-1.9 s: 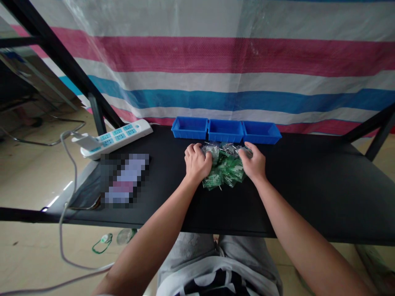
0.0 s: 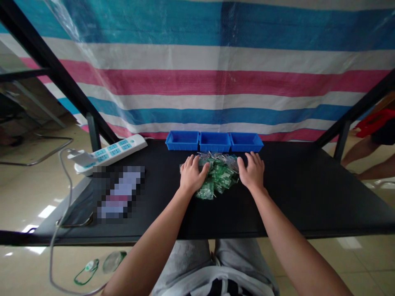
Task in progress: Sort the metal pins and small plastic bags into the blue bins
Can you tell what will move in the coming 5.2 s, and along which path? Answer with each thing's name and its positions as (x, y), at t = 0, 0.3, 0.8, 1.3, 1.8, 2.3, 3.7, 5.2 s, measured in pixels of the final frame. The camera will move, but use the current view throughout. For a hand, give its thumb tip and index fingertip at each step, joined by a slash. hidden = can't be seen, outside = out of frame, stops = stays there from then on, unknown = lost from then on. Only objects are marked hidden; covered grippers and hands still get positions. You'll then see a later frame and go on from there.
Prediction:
left hand: (206, 164)/(199, 156) (199, 159)/(196, 156) (194, 150)/(197, 150) (196, 153)/(198, 152) (205, 154)/(205, 155) (217, 159)/(219, 157) (213, 156)/(214, 150) (203, 159)/(210, 154)
right hand: (239, 160)/(243, 154) (234, 163)/(239, 159) (235, 147)/(232, 148) (231, 153)/(229, 153) (223, 157)/(222, 151) (222, 157)/(221, 161) (220, 160)/(220, 160) (216, 164)/(216, 159)

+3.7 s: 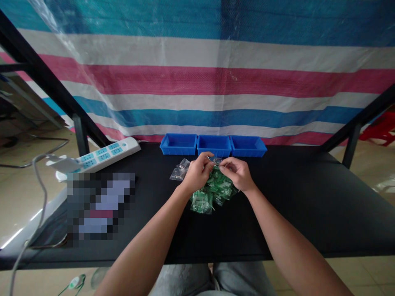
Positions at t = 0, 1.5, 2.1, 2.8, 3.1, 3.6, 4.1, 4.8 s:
small green plastic bag: hidden hidden (213, 168) (213, 163) (214, 157) (228, 149) (247, 146) (248, 148)
left hand: (213, 163)/(214, 156) (201, 165)/(209, 160) (202, 164)/(208, 157) (209, 162)/(211, 162) (213, 162)/(210, 153) (202, 154)/(196, 146) (195, 154)/(193, 149) (204, 169)/(203, 164)
right hand: (220, 167)/(220, 168) (216, 172)/(215, 166) (219, 164)/(217, 164) (218, 165)/(219, 163) (219, 161)/(220, 155) (233, 154)/(233, 152) (244, 152)/(249, 142) (229, 161)/(227, 161)

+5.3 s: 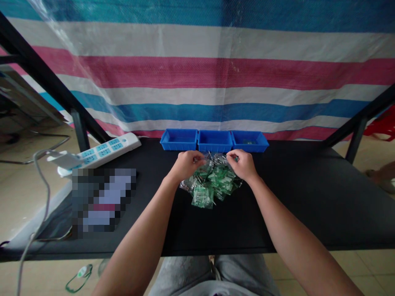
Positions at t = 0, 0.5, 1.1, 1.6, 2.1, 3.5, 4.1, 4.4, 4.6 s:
small clear plastic bag: hidden (211, 159) (216, 160) (214, 154) (184, 137) (186, 141) stops
small clear plastic bag: hidden hidden hidden hidden hidden (214, 159) (217, 154) (202, 146) (183, 135)
left hand: (205, 162)/(204, 159) (207, 152)/(205, 149) (212, 167)/(218, 155) (215, 159)/(213, 150) (184, 140)/(180, 137) (214, 160)/(212, 157) (213, 158)/(211, 151) (198, 148)/(198, 145) (190, 146)/(185, 136)
right hand: (228, 156)/(226, 159) (216, 162)/(215, 157) (225, 158)/(219, 159) (221, 155)/(220, 158) (224, 156)/(223, 159) (218, 161)/(216, 161) (218, 159)/(219, 162) stops

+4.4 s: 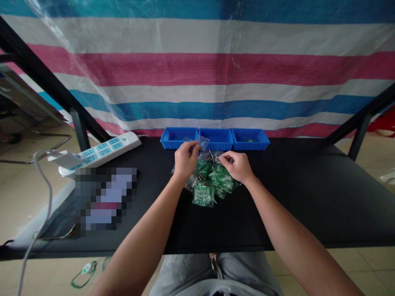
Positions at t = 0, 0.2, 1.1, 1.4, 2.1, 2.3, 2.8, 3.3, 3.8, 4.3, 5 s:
small clear plastic bag: (202, 144) (183, 133) (178, 140) stops
small green plastic bag: hidden (201, 167) (202, 167) (201, 161) (214, 157) (215, 159) (214, 156) (248, 134) (248, 140) stops
small green plastic bag: hidden hidden hidden hidden hidden hidden hidden hidden hidden (218, 168) (217, 155)
left hand: (198, 146)/(198, 144) (190, 145)/(185, 135) (205, 165)/(191, 169) (200, 163)/(194, 162) (215, 160)/(213, 149) (214, 161)/(216, 152) (219, 159)/(214, 163) (197, 146)/(196, 147) (197, 153)/(199, 152) (201, 157)/(203, 155) (208, 147)/(210, 151)
right hand: (220, 158)/(219, 161) (221, 158)/(220, 161) (225, 158)/(222, 157) (224, 158)/(222, 158) (220, 159)/(220, 156) (222, 157)/(221, 159) (223, 163)/(220, 159) (251, 143)/(252, 136) (240, 149)/(238, 146) (224, 169)/(217, 167) (224, 154)/(224, 155)

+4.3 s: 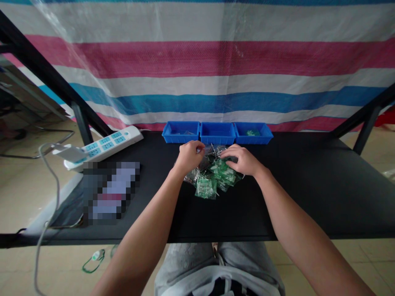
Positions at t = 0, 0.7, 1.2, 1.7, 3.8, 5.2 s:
small green plastic bag: (220, 161) (220, 149) (220, 147) (221, 152) (251, 134) (254, 133)
left hand: (203, 150)/(205, 148) (211, 140)/(212, 144) (218, 150)/(215, 148) (212, 154)/(216, 155) (201, 143)/(201, 142) (201, 152)/(208, 147)
right hand: (226, 162)/(219, 160) (226, 147)/(226, 148) (224, 148)/(226, 148) (227, 151)/(226, 152) (250, 139)/(249, 133) (222, 156)/(224, 155)

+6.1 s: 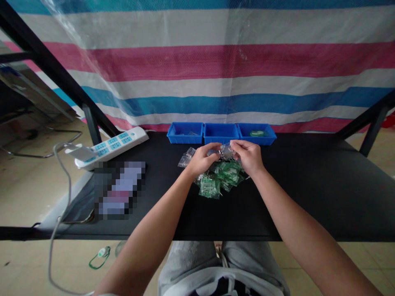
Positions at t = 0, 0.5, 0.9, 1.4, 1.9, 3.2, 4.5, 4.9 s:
small clear plastic bag: (226, 151) (223, 152) (212, 138) (189, 133) stops
left hand: (220, 154)/(223, 146) (218, 149)/(220, 153) (210, 142)/(204, 136) (194, 139)/(187, 125) (200, 143)/(200, 139) (209, 149)/(209, 146) (216, 150)/(219, 151) (217, 148)/(218, 145)
right hand: (230, 143)/(228, 143) (225, 153)/(227, 156) (228, 149)/(229, 138) (242, 146)/(239, 144) (233, 160)/(242, 154) (222, 154)/(219, 150) (224, 151)/(223, 151) (223, 149)/(222, 157)

